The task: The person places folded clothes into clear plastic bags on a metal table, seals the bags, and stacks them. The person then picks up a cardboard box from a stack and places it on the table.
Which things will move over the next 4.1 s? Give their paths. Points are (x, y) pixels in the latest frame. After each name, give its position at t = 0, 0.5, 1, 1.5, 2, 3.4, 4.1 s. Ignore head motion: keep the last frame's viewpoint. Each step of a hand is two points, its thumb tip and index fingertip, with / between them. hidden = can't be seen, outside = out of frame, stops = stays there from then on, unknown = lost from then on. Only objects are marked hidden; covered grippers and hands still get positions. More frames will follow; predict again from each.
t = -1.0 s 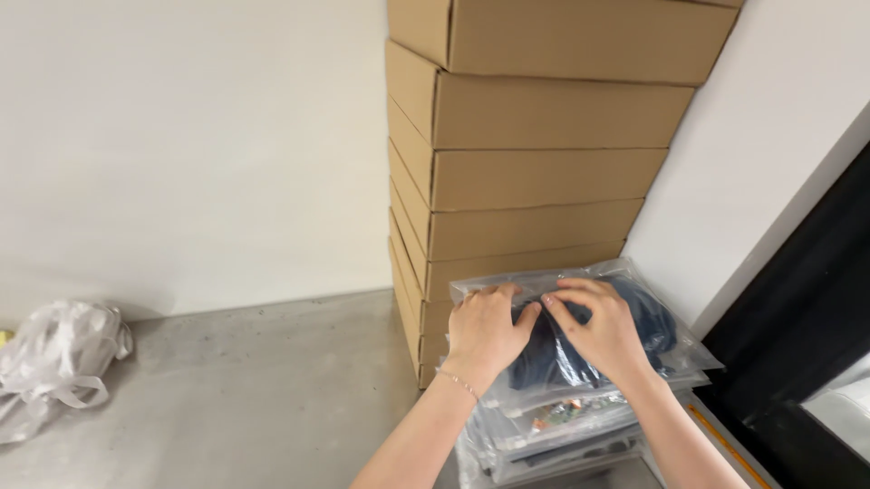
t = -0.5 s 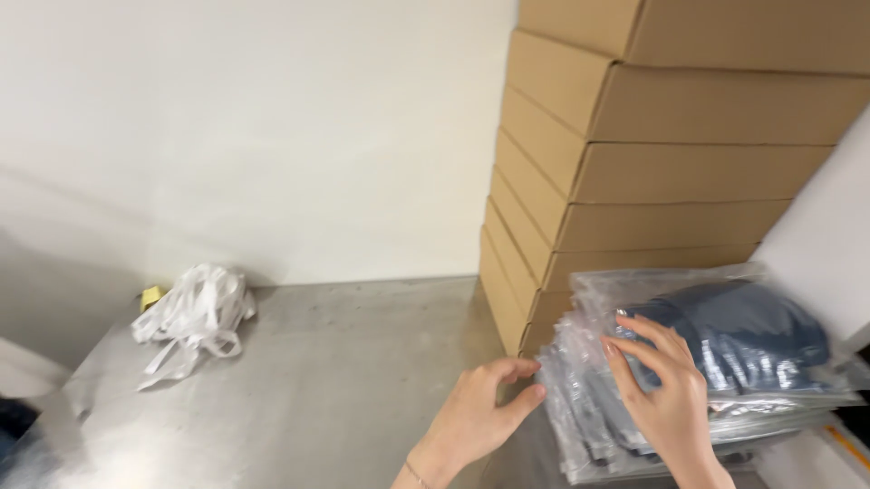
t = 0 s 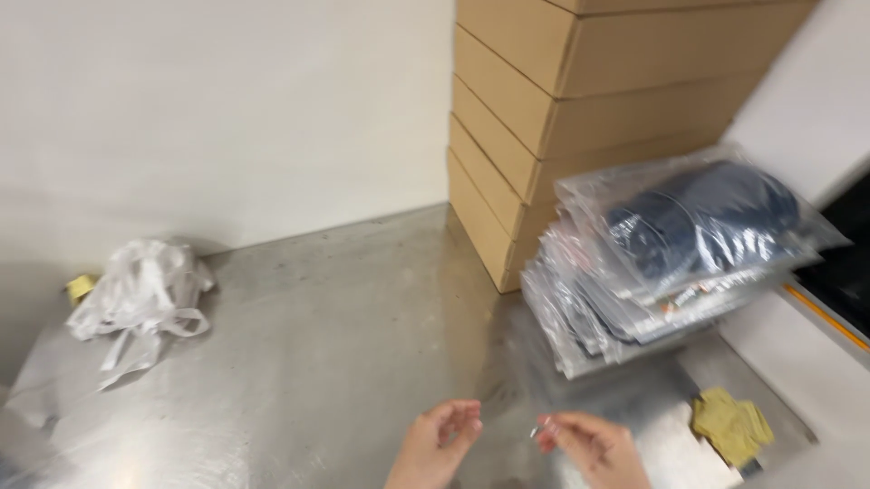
left hand: (479, 420)/(481, 407) (531, 144)/(502, 95) outside outside outside unknown
right hand: (553, 429)/(542, 421) (787, 168)/(774, 155) outside outside outside outside (610, 90)/(552, 81)

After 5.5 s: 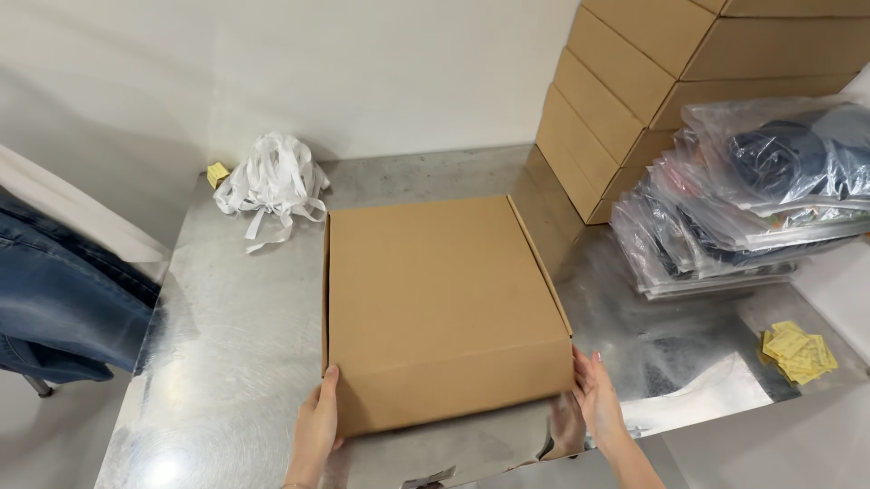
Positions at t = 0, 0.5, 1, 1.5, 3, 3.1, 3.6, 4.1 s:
flat brown cardboard box: (443, 312) (459, 304) (439, 234) (471, 267) (469, 209) stops
folded blue jeans in clear plastic bag: (788, 153) (788, 153) (788, 153) (788, 153) outside outside (780, 172) (506, 297)
left hand: (332, 366)/(344, 387) (338, 361)/(350, 375) (321, 149)/(306, 106) (370, 201)/(349, 182) (791, 105)/(774, 112) (834, 91)/(812, 100) (699, 89)/(727, 95) (400, 285)/(431, 285)
right hand: (596, 354)/(570, 346) (557, 350)/(569, 331) (565, 329)/(557, 328) (623, 386)/(614, 377) outside/(855, 230) outside/(845, 233) (835, 234)/(773, 228) (568, 287)/(553, 281)

